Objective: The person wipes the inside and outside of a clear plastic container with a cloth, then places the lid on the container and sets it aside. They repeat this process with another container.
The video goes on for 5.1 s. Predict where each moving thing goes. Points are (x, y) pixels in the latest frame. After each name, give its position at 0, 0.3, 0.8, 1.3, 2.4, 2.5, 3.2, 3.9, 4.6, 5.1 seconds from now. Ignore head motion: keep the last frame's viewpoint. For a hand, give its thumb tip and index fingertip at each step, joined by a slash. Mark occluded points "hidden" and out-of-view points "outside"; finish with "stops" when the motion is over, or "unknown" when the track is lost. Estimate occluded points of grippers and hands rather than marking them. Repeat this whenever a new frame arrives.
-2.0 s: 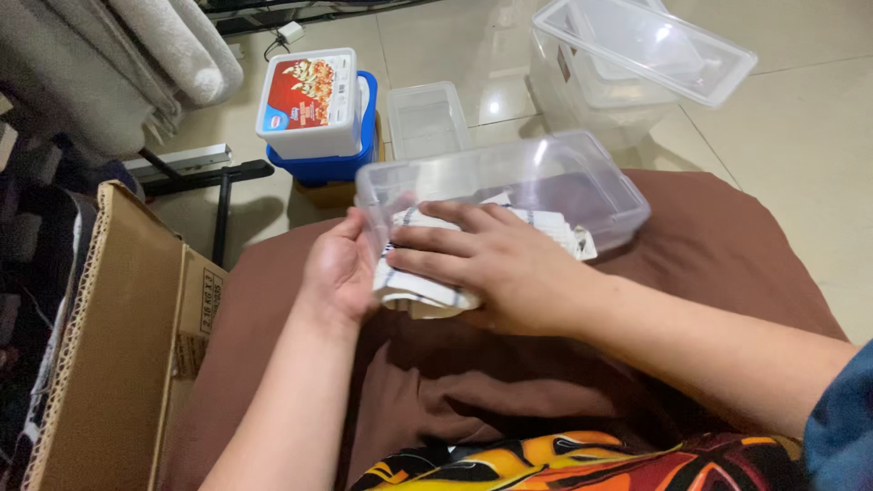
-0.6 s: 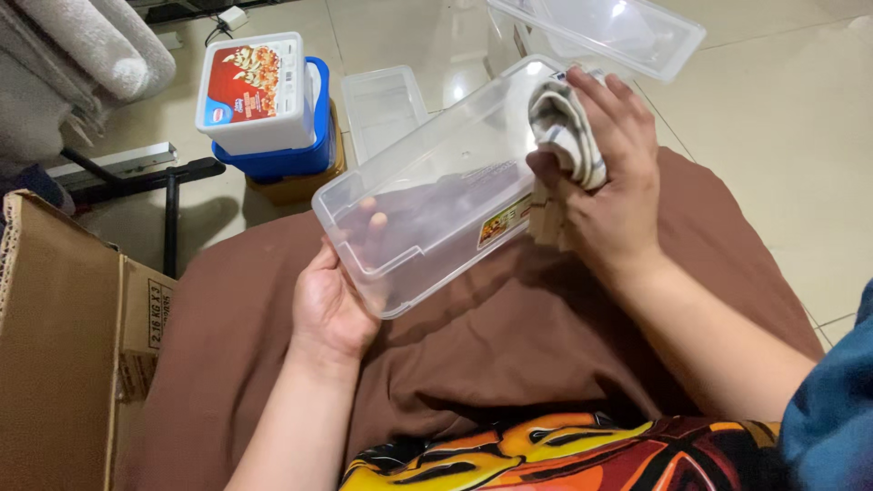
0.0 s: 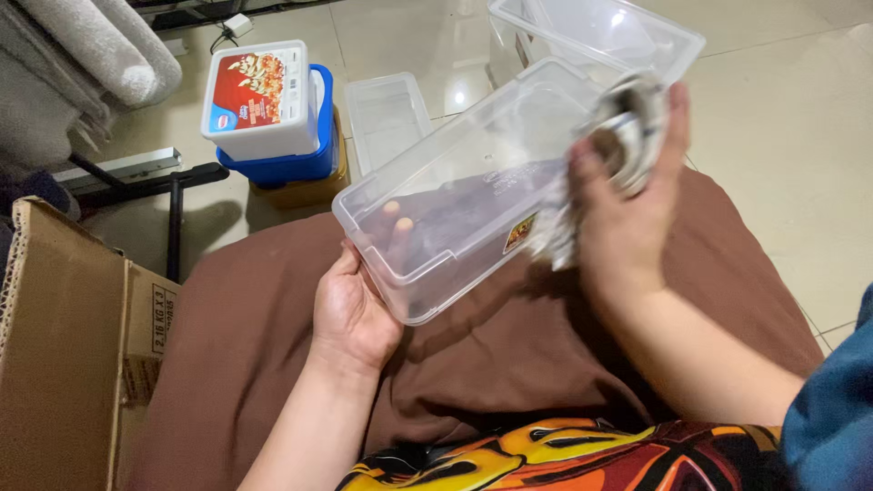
clear rectangular plastic container: (475, 188) (484, 181) (484, 178) (484, 197) (477, 246) (479, 246) (480, 251) (462, 227) (553, 175) (525, 211)
white cloth with blue checks: (607, 157) (654, 121) (678, 129) (675, 214) (626, 171) (618, 165) (555, 188) (515, 121) (469, 247) (497, 292)
left hand: (348, 234)/(377, 206) (355, 232)/(381, 205) (349, 233)/(371, 207) (318, 231)/(339, 222) (292, 203)/(318, 251) (290, 200)/(317, 248) (291, 196)/(321, 243) (266, 163)/(309, 219) (436, 245)/(403, 208) (419, 294)/(396, 276)
right hand: (583, 161)/(677, 97) (618, 118)/(730, 66) (647, 107)/(684, 92) (647, 112)/(617, 123) (601, 111)/(593, 148) (586, 120)/(597, 151) (497, 156)/(537, 172) (458, 94)/(484, 64) (498, 307)/(390, 193) (533, 323)/(487, 271)

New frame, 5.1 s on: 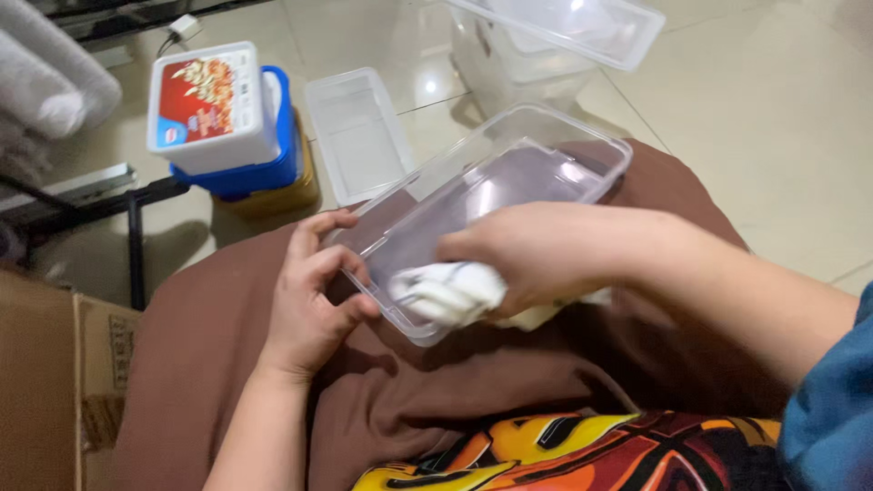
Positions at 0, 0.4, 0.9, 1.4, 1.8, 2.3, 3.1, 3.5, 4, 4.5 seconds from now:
clear rectangular plastic container: (480, 207) (456, 217) (449, 224) (447, 217) (457, 209) (437, 228) (436, 223) (437, 222) (430, 206) (393, 219)
white cloth with blue checks: (457, 295) (406, 287) (353, 313) (408, 285) (331, 303) (443, 282) (415, 282) (405, 285) (432, 259) (406, 267)
left hand: (379, 304)/(355, 287) (318, 242)/(316, 222) (304, 233)/(304, 205) (306, 239)/(295, 213) (302, 231)/(313, 215) (289, 241)/(289, 223) (290, 238)/(312, 232) (285, 226)/(319, 221) (212, 258)/(295, 230) (310, 262)/(346, 229)
right hand: (494, 323)/(445, 274) (444, 319)/(399, 255) (393, 346)/(362, 290) (445, 324)/(400, 263) (359, 337)/(343, 281) (463, 312)/(428, 249) (438, 314)/(418, 263) (444, 320)/(406, 264) (440, 279)/(429, 247) (429, 294)/(408, 244)

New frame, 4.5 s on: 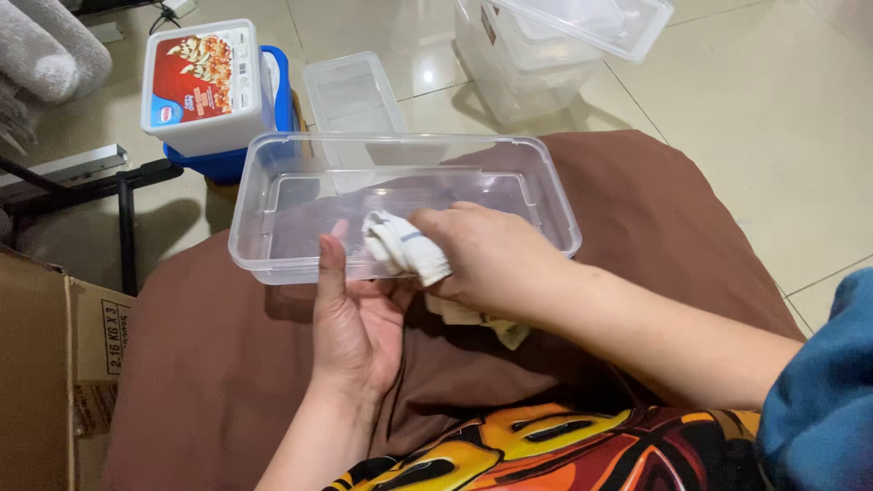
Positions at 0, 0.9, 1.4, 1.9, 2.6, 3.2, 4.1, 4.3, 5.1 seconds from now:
clear rectangular plastic container: (402, 205) (324, 180) (363, 218) (365, 222) (367, 213) (379, 149) (434, 159) (430, 157) (425, 184)
white cloth with blue checks: (413, 254) (409, 266) (449, 324) (480, 294) (437, 290) (396, 245) (375, 282) (376, 273) (349, 277)
left hand: (320, 244)/(353, 213) (337, 212)/(340, 196) (315, 218)/(355, 225) (300, 225)/(350, 232) (291, 198)/(340, 217) (325, 236)/(377, 184) (301, 204)/(399, 202) (315, 208)/(350, 192) (292, 217)/(339, 215)
right hand: (436, 282)/(417, 231) (411, 299)/(406, 209) (482, 366)/(439, 328) (511, 320)/(474, 290) (481, 325)/(452, 278) (391, 283)/(404, 225) (411, 332)/(385, 277) (419, 318)/(394, 264) (391, 304)/(362, 257)

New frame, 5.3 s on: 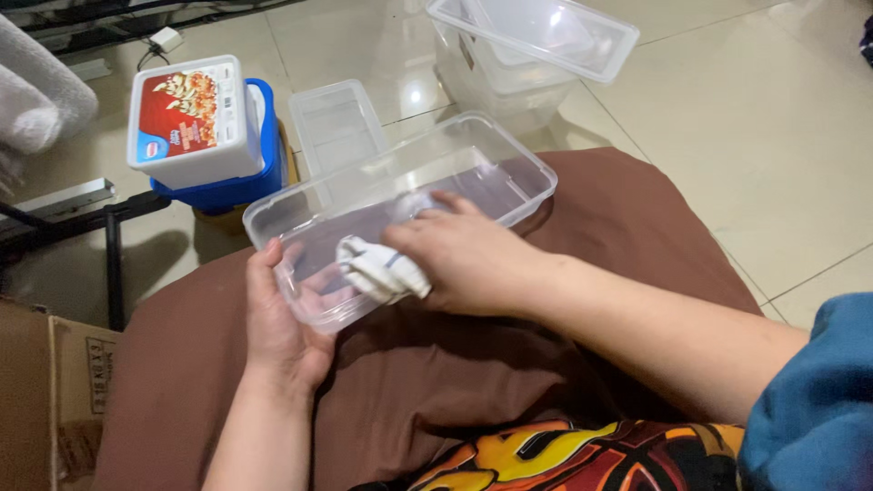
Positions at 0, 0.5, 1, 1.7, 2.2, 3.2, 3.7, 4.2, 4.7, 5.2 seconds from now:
clear rectangular plastic container: (402, 215) (392, 223) (344, 224) (332, 184) (343, 164) (344, 145) stops
white cloth with blue checks: (385, 269) (386, 268) (463, 212) (565, 153) (537, 216) (569, 125) (539, 157) (563, 237) (502, 161) (447, 231)
clear rectangular plastic lid: (533, 29) (533, 29) (533, 29) (533, 29) (533, 29) (526, 37) (513, 38) (418, 109) (480, 254) (456, 268)
left hand: (270, 243)/(306, 239) (257, 249)/(297, 237) (187, 254)/(237, 231) (272, 210)/(309, 202) (326, 181)/(332, 185) (407, 125)/(410, 143) (460, 115)/(474, 138) (412, 143)/(375, 120) (423, 240)/(434, 201) (404, 258)/(425, 218)
right hand: (420, 296)/(391, 250) (413, 286)/(391, 245) (475, 253)/(448, 198) (599, 81)/(553, 91) (535, 141)/(505, 154) (594, 95)/(568, 89) (548, 96)/(521, 97) (507, 160)/(475, 175) (537, 78)/(502, 98) (446, 257)/(457, 201)

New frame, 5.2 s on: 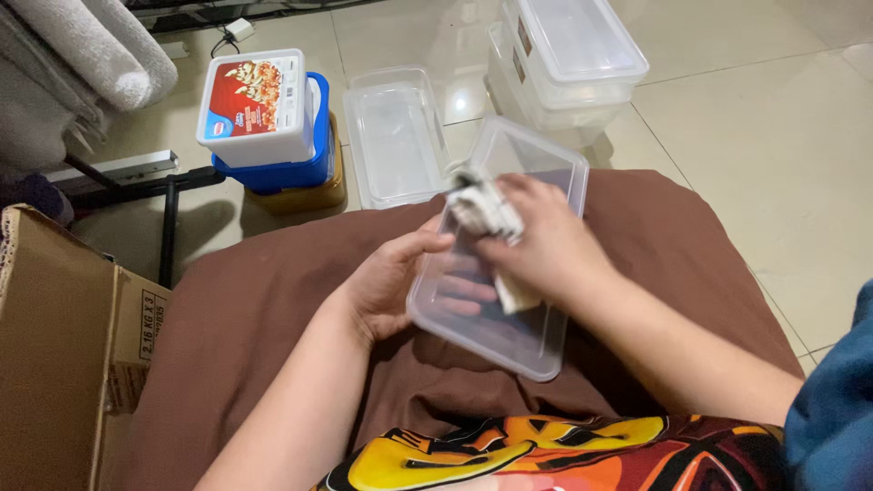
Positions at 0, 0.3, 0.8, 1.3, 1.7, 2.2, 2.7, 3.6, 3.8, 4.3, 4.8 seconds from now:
white cloth with blue checks: (488, 221) (594, 180) (602, 122) (504, 175) (496, 176) (490, 175) (471, 176) (528, 196) (524, 198) (492, 203) (444, 198)
clear rectangular plastic lid: (498, 252) (484, 224) (516, 255) (508, 238) (508, 238) (508, 238) (508, 238) (507, 240) (505, 239) (494, 227) (491, 228)
left hand: (448, 238)/(469, 205) (409, 226)/(443, 197) (415, 244)/(444, 232) (478, 182)/(467, 160) (478, 188)/(471, 186) (489, 194)/(458, 170) (396, 142)/(412, 146) (414, 249)/(367, 234) (422, 249)/(414, 224) (363, 231)/(407, 209) (359, 232)/(411, 207)
right hand: (486, 244)/(500, 194) (613, 133)/(567, 137) (643, 56)/(580, 60) (518, 142)/(484, 139) (496, 138)/(479, 144) (499, 114)/(476, 137) (534, 109)/(504, 125) (526, 225)/(530, 168) (516, 221)/(525, 167) (514, 232)/(495, 186) (470, 225)/(459, 167)

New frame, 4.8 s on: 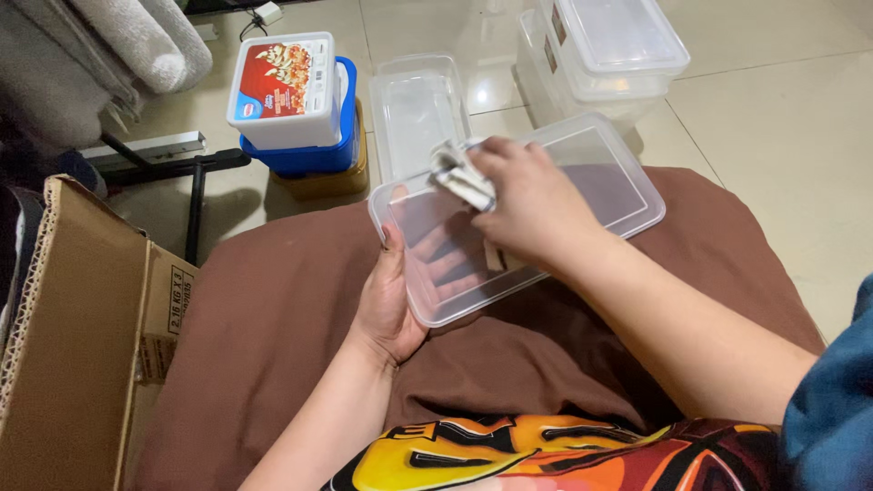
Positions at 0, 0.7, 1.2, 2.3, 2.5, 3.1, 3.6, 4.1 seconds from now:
white cloth with blue checks: (468, 187) (549, 141) (454, 196) (403, 265) (409, 300) (449, 325) (546, 149) (440, 246)
clear rectangular plastic lid: (516, 218) (509, 223) (507, 226) (520, 212) (508, 212) (508, 212) (502, 222) (498, 220)
left hand: (383, 218)/(434, 195) (384, 224)/(404, 190) (355, 220)/(426, 201) (351, 230)/(419, 214) (356, 225)/(430, 211) (379, 219)/(409, 195) (378, 222)/(408, 197) (360, 220)/(420, 203)
right hand: (493, 215)/(484, 156) (544, 169)/(555, 136) (471, 231)/(454, 164) (444, 296)/(384, 245) (446, 322)/(396, 285) (484, 340)/(447, 319) (543, 174)/(544, 139) (472, 271)/(425, 224)

